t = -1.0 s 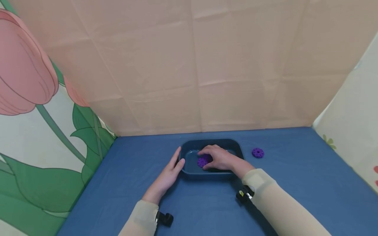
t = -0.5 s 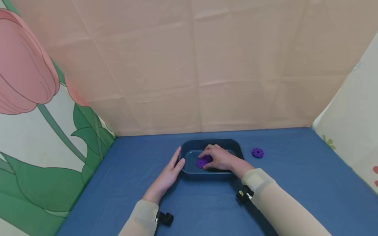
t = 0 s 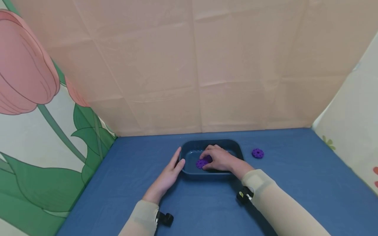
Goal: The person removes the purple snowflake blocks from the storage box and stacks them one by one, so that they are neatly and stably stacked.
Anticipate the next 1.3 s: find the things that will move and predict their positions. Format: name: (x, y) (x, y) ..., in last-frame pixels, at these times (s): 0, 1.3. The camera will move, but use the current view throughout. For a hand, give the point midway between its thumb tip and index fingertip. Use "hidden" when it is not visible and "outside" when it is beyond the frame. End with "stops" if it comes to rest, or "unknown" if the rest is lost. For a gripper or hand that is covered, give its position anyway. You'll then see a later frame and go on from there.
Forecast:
purple snowflake block: (203, 162) (206, 152)
right hand: (208, 164) (212, 154)

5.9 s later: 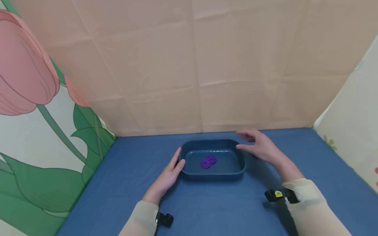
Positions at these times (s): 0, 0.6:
right hand: (244, 139) (218, 149)

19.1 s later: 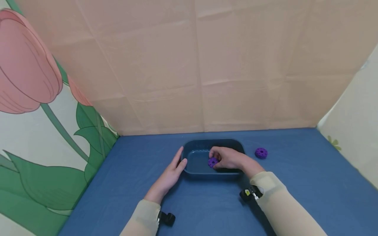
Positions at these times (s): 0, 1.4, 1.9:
purple snowflake block: (213, 162) (222, 145) (237, 140)
right hand: (219, 163) (227, 147) (242, 142)

